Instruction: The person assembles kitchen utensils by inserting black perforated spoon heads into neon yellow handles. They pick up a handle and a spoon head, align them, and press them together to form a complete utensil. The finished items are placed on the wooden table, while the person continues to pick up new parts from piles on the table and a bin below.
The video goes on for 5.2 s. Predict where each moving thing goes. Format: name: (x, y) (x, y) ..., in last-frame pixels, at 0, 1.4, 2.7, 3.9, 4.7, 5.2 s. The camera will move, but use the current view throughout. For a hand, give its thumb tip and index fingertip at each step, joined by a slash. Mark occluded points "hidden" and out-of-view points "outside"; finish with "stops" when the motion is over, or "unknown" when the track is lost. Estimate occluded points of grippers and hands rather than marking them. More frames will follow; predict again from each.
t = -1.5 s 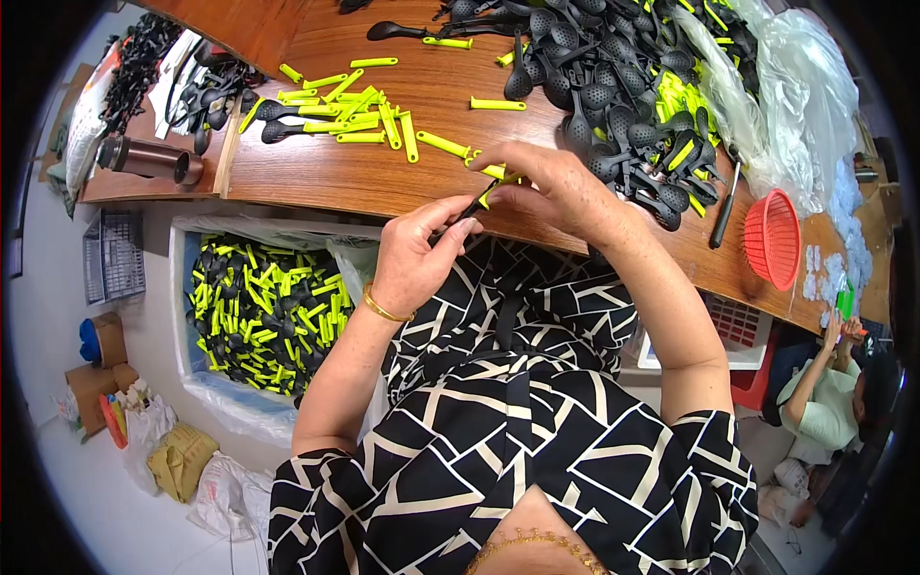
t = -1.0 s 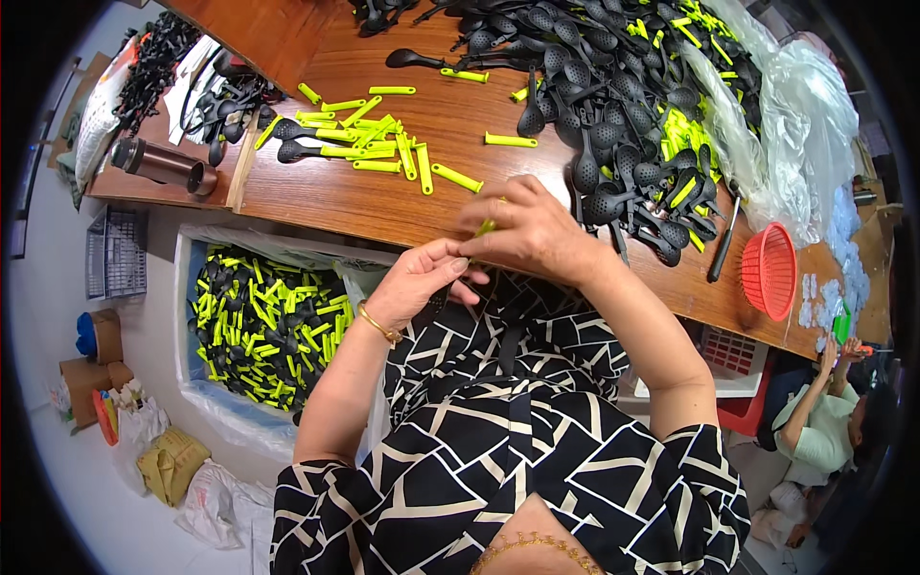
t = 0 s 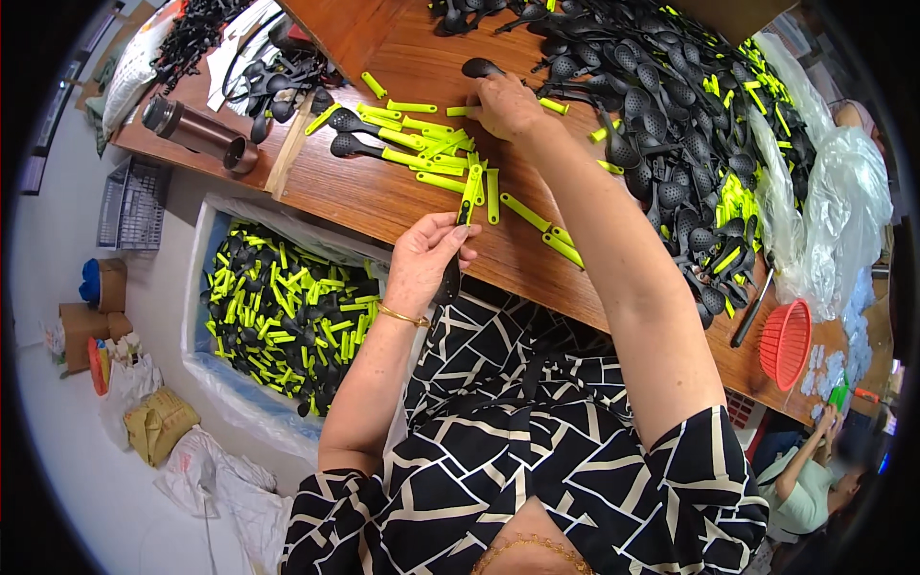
small hammer with black grip: (753, 305) (753, 305) (621, 212) (318, 162) (320, 174) (706, 207)
black perforated spoon head: (448, 279) (485, 283) (321, 248) (294, 226) (294, 221) (301, 279)
neon yellow handle half: (470, 194) (528, 247) (305, 187) (309, 181) (309, 176) (307, 235)
neon yellow handle half: (466, 111) (544, 253) (303, 189) (301, 184) (302, 179) (305, 237)
left hand: (464, 230)/(463, 216) (521, 270)/(517, 246) (309, 205)/(322, 213) (304, 211)/(312, 209) (305, 204)/(306, 208) (303, 256)/(310, 261)
right hand: (473, 111)/(477, 98) (535, 249)/(533, 235) (622, 259)/(622, 228) (359, 184)/(340, 158) (356, 188)/(335, 164) (705, 257)/(714, 227)

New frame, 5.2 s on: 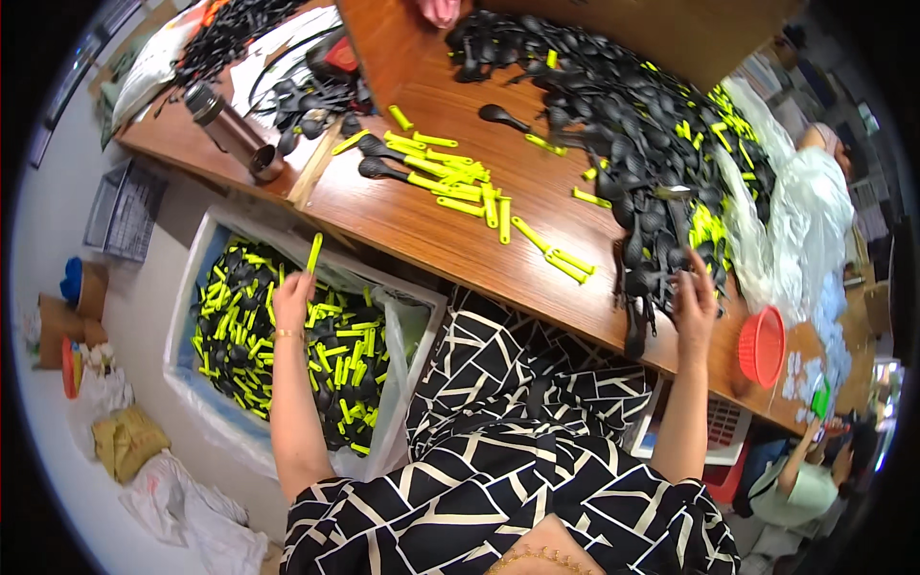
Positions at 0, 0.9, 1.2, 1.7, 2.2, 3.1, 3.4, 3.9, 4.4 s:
small hammer with black grip: (681, 233) (725, 323) stops
black perforated spoon head: hidden hidden hidden hidden (622, 199) (611, 302) (580, 308) (506, 335) (456, 296)
neon yellow handle half: (572, 262) (558, 254) (590, 264) (655, 287) (668, 285) (632, 298) (600, 303) (549, 269) (468, 234)
neon yellow handle half: (565, 269) (532, 264) stops
left hand: (308, 272)/(312, 279) (530, 281)/(532, 267) (542, 247)/(547, 222) (590, 162)/(573, 145) (622, 211)/(628, 202) (620, 300)/(628, 292) (599, 310)/(601, 300) (541, 301)/(545, 294) (470, 257)/(470, 244)
right hand: (682, 276)/(689, 250) (587, 266)/(592, 257) (616, 264)/(620, 248) (674, 285)/(682, 269) (695, 275)/(688, 261) (646, 310)/(654, 292) (618, 312)/(618, 300) (565, 288)/(559, 274) (549, 214)/(536, 205)

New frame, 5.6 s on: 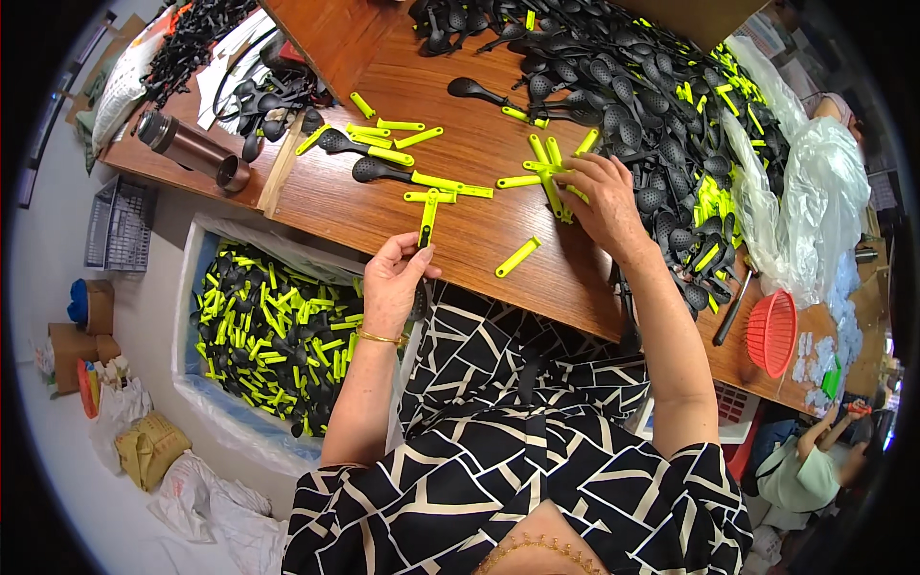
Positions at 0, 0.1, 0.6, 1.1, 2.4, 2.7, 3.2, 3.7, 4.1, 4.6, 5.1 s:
small hammer with black grip: (735, 303) (735, 303) (735, 303) (735, 303) (735, 303) (735, 303) (742, 303) (502, 272) (488, 278) (655, 240) (740, 308)
black perforated spoon head: (418, 292) (422, 294) (446, 299) (480, 318) (478, 347) (415, 324) (412, 318) (411, 311) (410, 309) (406, 315) hidden
neon yellow handle half: (428, 218) (433, 220) (455, 218) (501, 243) (519, 310) (432, 262) (424, 250) (436, 248) (439, 238) (423, 244) hidden
neon yellow handle half: hidden hidden (509, 195) (517, 240) (519, 310) (432, 262) (424, 250) (436, 248) (439, 238) (423, 244) hidden
left hand: (431, 249)/(428, 237) (434, 251)/(431, 238) (459, 252)/(456, 238) (501, 272)/(502, 253) (502, 330)/(506, 315) (432, 294)/(428, 286) (424, 285)/(429, 274) (432, 273)/(436, 277) (431, 276)/(435, 278) (415, 271)/(426, 275) (374, 352)/(363, 348)
right hand: (564, 197)/(559, 178) (540, 194)/(533, 181) (511, 210)/(507, 179) (512, 249)/(507, 220) (543, 317)/(539, 304) (714, 311)/(733, 297) (739, 313)/(739, 301) (534, 304)/(525, 276) (527, 296)/(511, 271) (654, 281)/(663, 254) (730, 319)/(743, 306)

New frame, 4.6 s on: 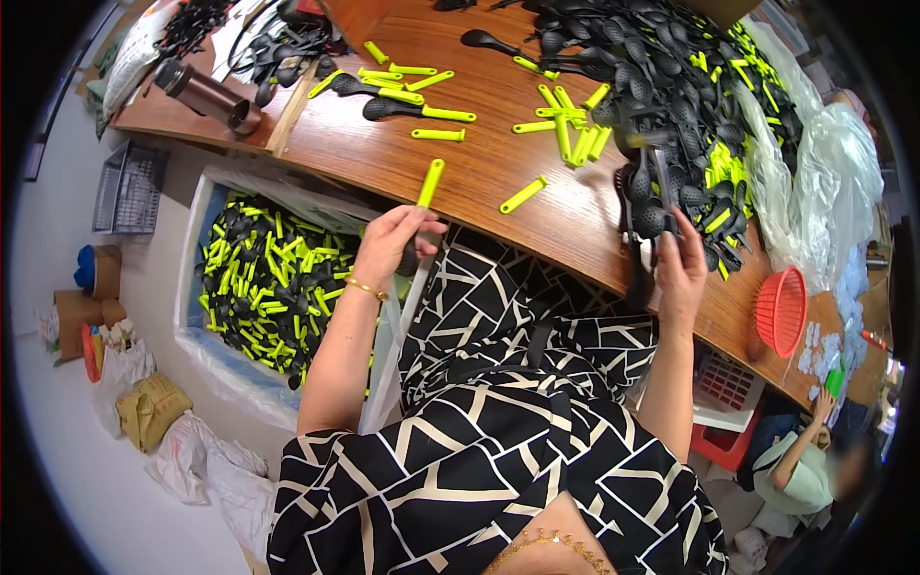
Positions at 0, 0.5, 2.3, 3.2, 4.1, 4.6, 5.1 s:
small hammer with black grip: (664, 187) (749, 277) (741, 284) stops
black perforated spoon head: (641, 285) (641, 285) (504, 213) (497, 234) (476, 264) (463, 263) (471, 257)
neon yellow handle half: (523, 194) (523, 194) (561, 191) (534, 221) (514, 221) (478, 195) (484, 179)
left hand: (420, 210)/(431, 216) (376, 303)/(366, 300) (517, 216)/(518, 201) (514, 231)/(515, 218) (501, 250)/(506, 243) (474, 237)/(476, 228) (481, 220)/(482, 211)
right hand: (664, 235)/(673, 209) (740, 290)/(753, 279) (567, 177)/(566, 161) (542, 235)/(535, 219) (502, 239)/(502, 182) (487, 138)/(476, 116) (585, 120)/(590, 101)

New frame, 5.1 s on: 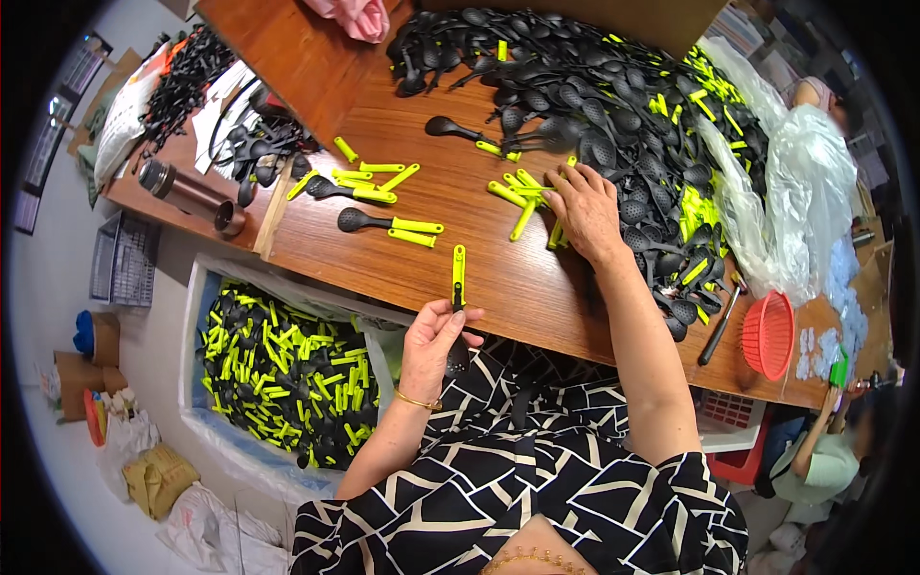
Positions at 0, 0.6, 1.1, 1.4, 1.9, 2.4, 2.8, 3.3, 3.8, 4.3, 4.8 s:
black perforated spoon head: (456, 349) (476, 333) (478, 334) (478, 335) (478, 335) (477, 335) (479, 335) (501, 335) (477, 287) (472, 295) (469, 293)
neon yellow handle half: (459, 275) (471, 256) (480, 257) (486, 258) (478, 259) (483, 258) (478, 259) (518, 254) (488, 214) (471, 225) (465, 224)
bunch of neon yellow handle halves: (529, 198) (527, 207) (527, 207) (527, 207) (520, 211) (511, 212) stops
left hand: (460, 315)/(461, 304) (477, 293)/(479, 280) (483, 292)/(484, 280) (485, 292)/(483, 274) (483, 291)/(479, 276) (484, 291)/(481, 276) (483, 290)/(479, 277) (514, 291)/(515, 277) (484, 245)/(482, 230) (474, 261)/(470, 244) (467, 260)/(462, 242)
right hand: (551, 195)/(554, 173) (553, 206)/(553, 187) (562, 190)/(559, 184) (574, 202)/(572, 196) (541, 254)/(536, 224) (584, 217)/(580, 201) (512, 206)/(505, 179) (576, 199)/(565, 182) (523, 137)/(520, 127) (564, 101)/(549, 80) (691, 153)/(703, 151)

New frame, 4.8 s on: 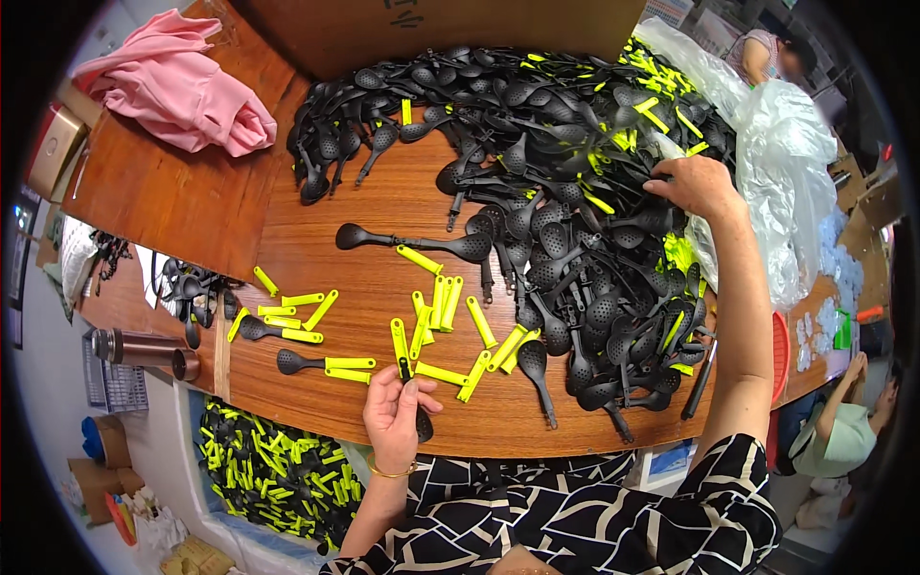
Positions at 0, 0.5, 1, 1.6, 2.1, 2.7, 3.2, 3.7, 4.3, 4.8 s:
black perforated spoon head: (420, 418) (418, 419) (421, 418) (422, 416) (423, 417) (431, 424) (432, 433) (436, 416) (448, 416) (431, 418)
neon yellow handle half: (400, 346) (399, 349) (401, 345) (405, 343) (409, 340) (414, 348) (418, 355) (422, 331) (452, 336) (462, 371)
neon yellow handle half: hidden hidden hidden hidden hidden hidden hidden (486, 220) (454, 330) (464, 372)
left hand: (410, 385)/(402, 365) (410, 385)/(402, 365) (412, 384)/(406, 363) (413, 380)/(408, 363) (417, 379)/(412, 360) (424, 381)/(422, 365) (427, 390)/(423, 375) (430, 371)/(427, 351) (455, 371)/(450, 343) (459, 391)/(455, 380)
right hand: (645, 187)/(660, 176) (457, 143)/(477, 105) (542, 168)/(533, 135) (486, 169)/(486, 132) (512, 199)/(501, 166) (552, 229)/(549, 229) (488, 216)/(493, 208) (502, 225)/(495, 218) (473, 352)/(463, 343) (469, 384)/(464, 362)

